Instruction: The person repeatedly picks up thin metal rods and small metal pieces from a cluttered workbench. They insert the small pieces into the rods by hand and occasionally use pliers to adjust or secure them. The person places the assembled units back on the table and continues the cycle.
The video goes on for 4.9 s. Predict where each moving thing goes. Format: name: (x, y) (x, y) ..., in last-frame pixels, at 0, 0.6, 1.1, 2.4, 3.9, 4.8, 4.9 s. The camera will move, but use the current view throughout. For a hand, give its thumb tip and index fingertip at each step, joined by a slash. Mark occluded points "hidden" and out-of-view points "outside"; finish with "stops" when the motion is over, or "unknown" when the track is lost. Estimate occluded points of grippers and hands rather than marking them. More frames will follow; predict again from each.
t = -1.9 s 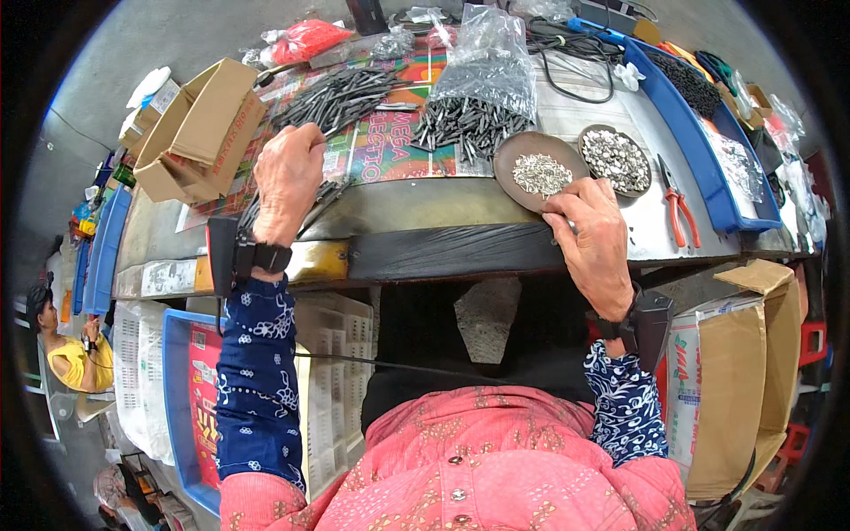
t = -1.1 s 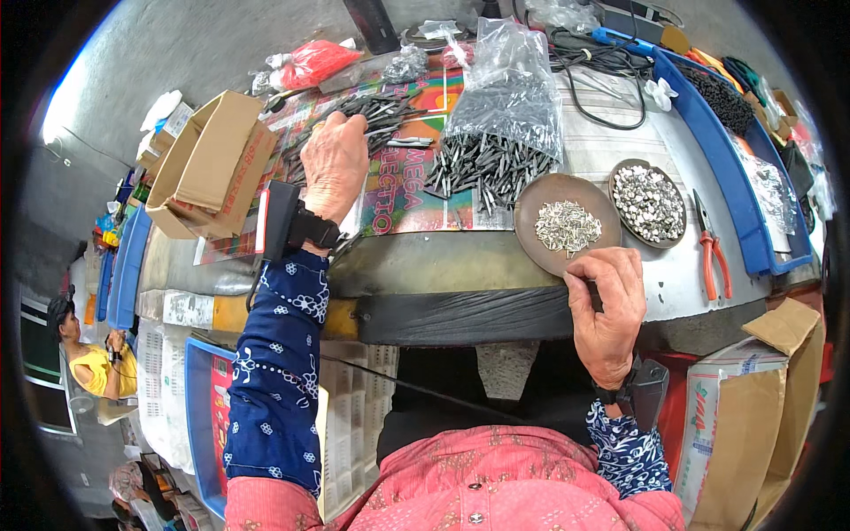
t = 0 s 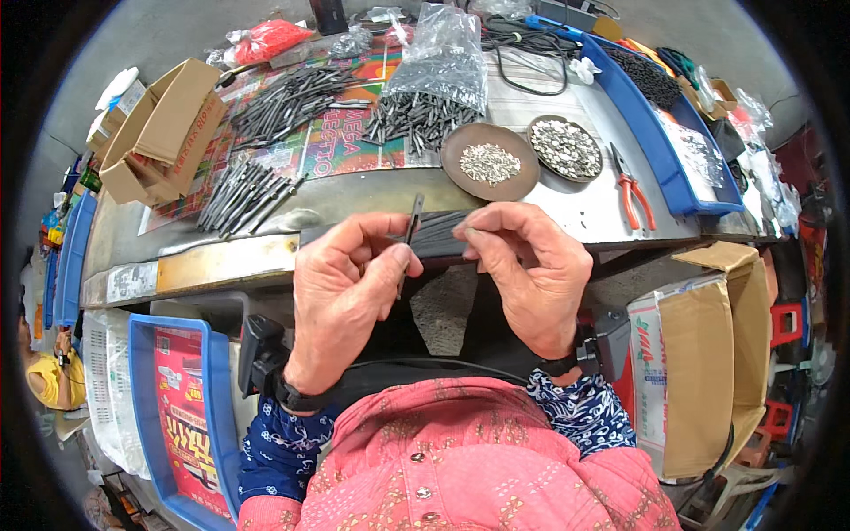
long dark metal rod: (409, 242) (433, 281) (437, 279) (426, 270) (363, 248) (350, 259) (357, 264)
small silver pin: (456, 232) (447, 244) (450, 243) (434, 253) hidden hidden hidden
left hand: (404, 246)/(409, 222) (425, 293)/(430, 264) (433, 295)/(439, 263) (418, 292)/(420, 255) (366, 254)/(365, 255) (349, 264)/(350, 270) (356, 268)/(355, 276)
right hand: (475, 232)/(475, 220) (454, 247)/(455, 238) (456, 246)/(459, 233) (445, 254)/(446, 247) (410, 195)/(411, 187) (403, 176)/(399, 165) (401, 203)/(396, 186)

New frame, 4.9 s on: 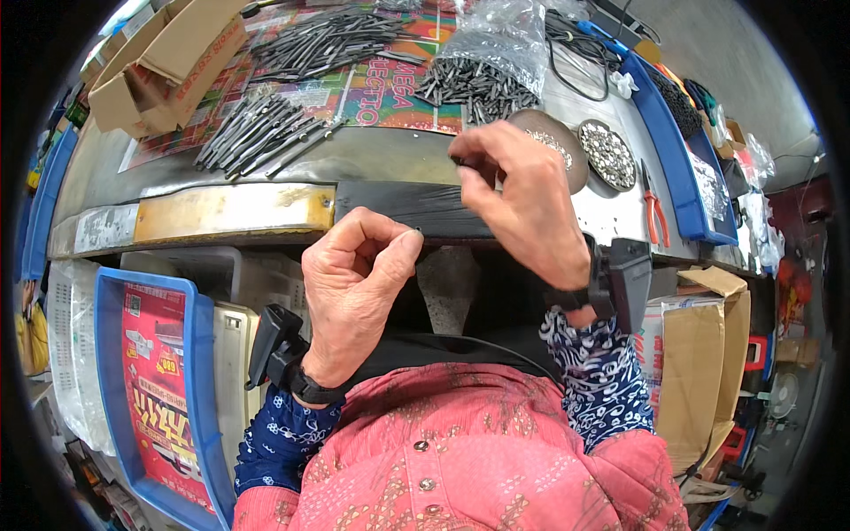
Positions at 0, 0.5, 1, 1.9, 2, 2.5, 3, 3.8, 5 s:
red-handled pliers: (651, 202) (651, 202) (651, 202) (651, 202) (651, 202) (651, 202) (651, 202) (653, 205) (557, 188)
long dark metal rod: (417, 232) (475, 259) (484, 259) (488, 258) (489, 258) (500, 276) (493, 248) (484, 181) (491, 187)
short dark metal leg piece: (458, 159) (491, 248) (500, 251) (500, 255) (504, 253) (506, 268) (508, 233) (490, 168) (500, 178)
left hand: (416, 237)/(410, 246) (466, 262)/(465, 267) (479, 265)/(475, 271) (486, 263)/(478, 270) (487, 263)/(480, 272) (500, 277)/(487, 289) (488, 253)/(485, 256) (484, 188)/(485, 178) (492, 192)/(491, 186)
right hand: (468, 173)/(465, 154) (509, 230)/(500, 213) (518, 232)/(509, 220) (510, 235)/(510, 224) (509, 235)/(509, 227) (505, 236)/(518, 255) (538, 226)/(546, 231) (650, 205)/(666, 202) (562, 201)/(582, 190)

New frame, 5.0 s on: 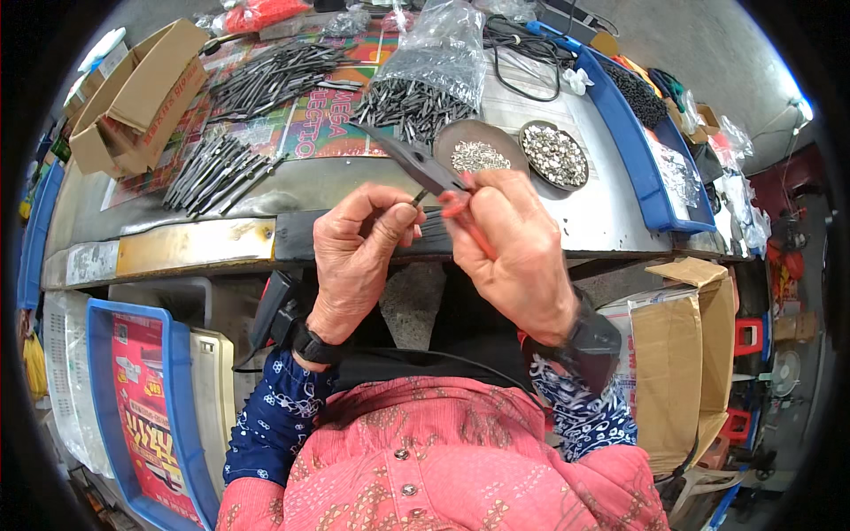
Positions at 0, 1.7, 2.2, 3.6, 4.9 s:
red-handled pliers: (452, 199) (602, 207) stops
long dark metal rod: (413, 204) (435, 239) (439, 247) (433, 272) (420, 269)
short dark metal leg piece: (421, 195) (448, 221) (454, 226) (455, 252) (436, 247)
small silver metal cap: hidden hidden hidden (439, 278) (423, 272)
left hand: (413, 210)/(415, 204) (431, 246)/(432, 225) (435, 255)/(440, 236) (424, 275)/(428, 265) (416, 278)/(420, 262)
right hand: (474, 211)/(493, 196) (557, 194)/(563, 182) (565, 188)/(565, 182) (447, 270)/(486, 234) (433, 271)/(441, 259)

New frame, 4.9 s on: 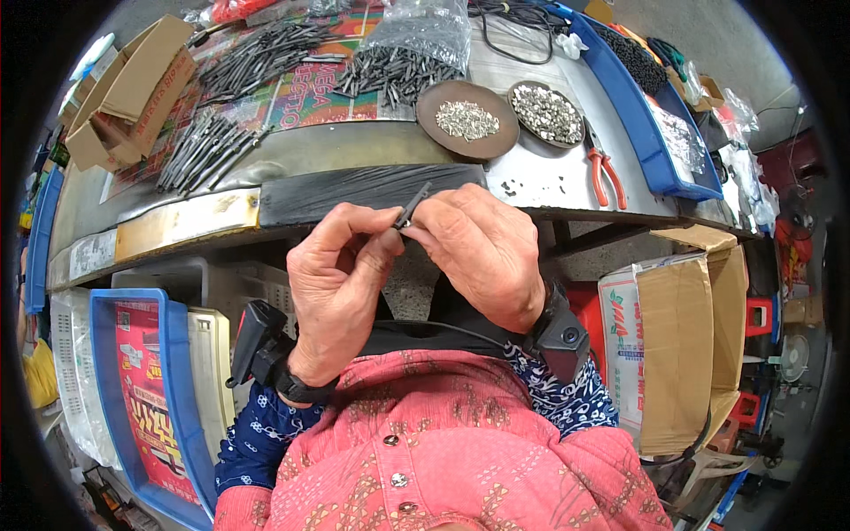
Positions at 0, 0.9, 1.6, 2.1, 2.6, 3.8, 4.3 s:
long dark metal rod: (400, 224) (398, 222) (398, 227) (394, 227) (388, 230) (323, 209) (347, 177)
short dark metal leg piece: (416, 200) (411, 197) (413, 201) (407, 202) (405, 200) (342, 193) (360, 168)
small silver metal cap: (402, 227) (404, 222) (408, 223) (400, 221) hidden (327, 211) hidden
left hand: (397, 235)/(400, 218) (392, 234)/(397, 219) (396, 233)/(399, 220) (389, 237)/(394, 223) (384, 236)/(387, 229) (313, 222)/(313, 208) (326, 197)/(335, 190)
right hand: (415, 226)/(419, 211) (407, 228)/(420, 211) (403, 220)/(435, 175) (392, 206)/(437, 142) (384, 217)/(409, 223) (380, 199)/(407, 200) (400, 175)/(423, 178)

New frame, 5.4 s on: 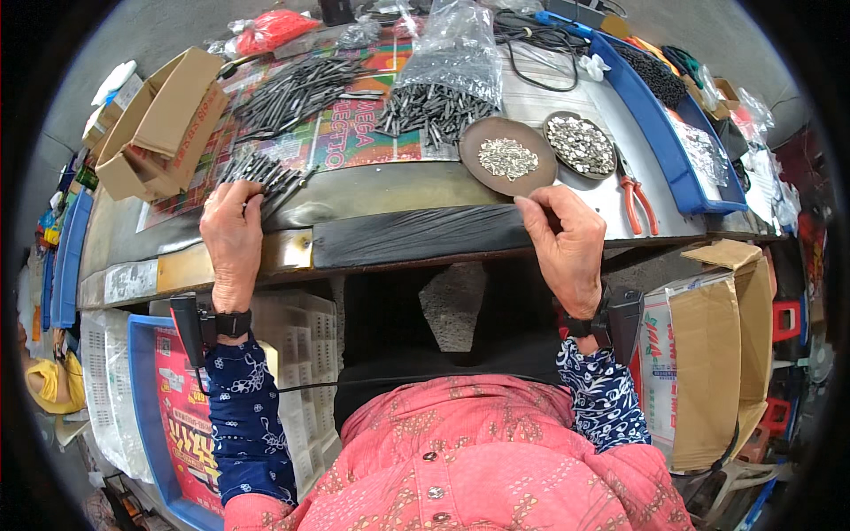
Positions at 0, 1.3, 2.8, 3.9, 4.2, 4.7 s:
left hand: (257, 195)/(255, 190) (293, 123)/(288, 118) (278, 110)/(279, 111) (437, 287)/(438, 269) (438, 294)/(441, 274) (438, 296)/(436, 270)
right hand: (521, 201)/(532, 204) (517, 204)/(523, 185) (525, 205)/(529, 199) (473, 258)/(466, 239) (469, 261)/(469, 242) (465, 263)/(464, 246)

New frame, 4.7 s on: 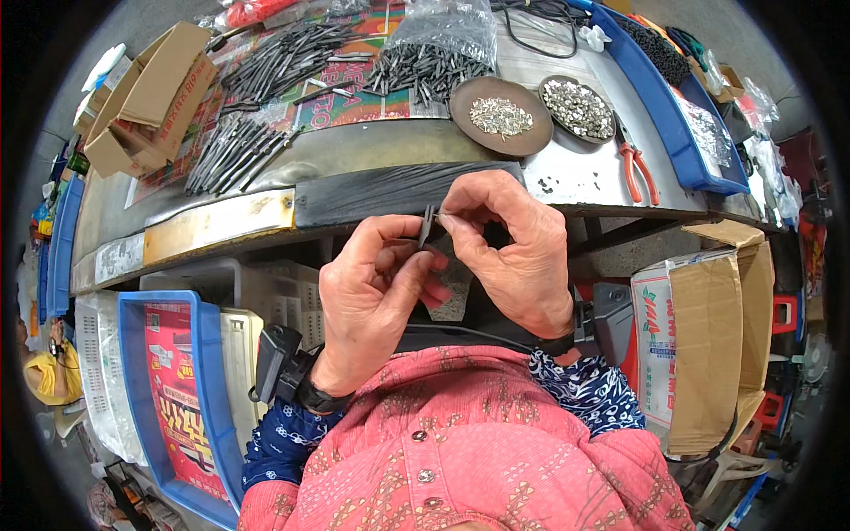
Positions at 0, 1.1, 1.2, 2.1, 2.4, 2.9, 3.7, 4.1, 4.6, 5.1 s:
long dark metal rod: (425, 235) (435, 239) (432, 234) hidden hidden (385, 204) (429, 234) (428, 238) (426, 242) (428, 245)
short dark metal leg piece: hidden hidden hidden hidden hidden (404, 205) (442, 218) (437, 223) (432, 229) (430, 236)
left hand: (424, 255)/(422, 227) (432, 253)/(435, 231) (432, 245)/(433, 227) (358, 213)/(362, 216) (358, 215)/(363, 217) (378, 206)/(380, 211) (415, 237)/(426, 236) (419, 244)/(427, 242) (418, 247)/(427, 248) (423, 249)/(426, 255)
right hand: (452, 219)/(451, 199) (448, 227)/(441, 213) (443, 226)/(438, 213) (449, 93)/(450, 89) (445, 94)/(444, 87) (426, 208)/(410, 191) (457, 189)/(446, 193) (443, 194)/(438, 193) (439, 198)/(436, 203) (426, 210)/(425, 216)

